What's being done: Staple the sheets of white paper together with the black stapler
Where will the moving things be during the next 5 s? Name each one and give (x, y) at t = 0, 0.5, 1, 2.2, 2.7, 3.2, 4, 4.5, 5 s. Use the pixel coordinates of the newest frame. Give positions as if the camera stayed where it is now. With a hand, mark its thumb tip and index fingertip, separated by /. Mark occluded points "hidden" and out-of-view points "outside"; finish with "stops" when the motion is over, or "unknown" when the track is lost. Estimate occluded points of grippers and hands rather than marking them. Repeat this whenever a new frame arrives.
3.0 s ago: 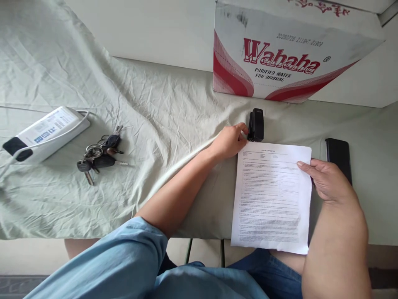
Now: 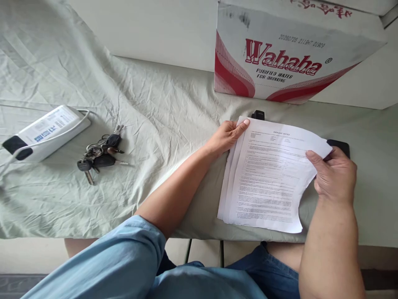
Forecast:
stack of white printed paper sheets: (269, 174) (269, 175) (269, 174) (328, 101) (313, 155) (303, 142) (269, 202) (274, 205) hidden
right hand: (303, 151)/(315, 149) (310, 149)/(314, 151) (310, 146)/(314, 153) (353, 169)/(367, 168) unknown

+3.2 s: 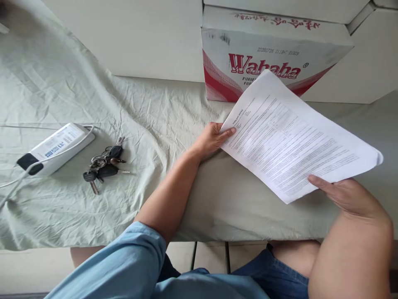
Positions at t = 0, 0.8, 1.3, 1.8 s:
stack of white printed paper sheets: (292, 140) (266, 200) (271, 203) hidden
left hand: (242, 130)/(232, 140) (241, 152)/(241, 152) (233, 144)/(236, 138) (232, 143)/(240, 138)
right hand: (304, 174)/(304, 160) (280, 163)/(284, 170) (283, 165)/(289, 168) unknown

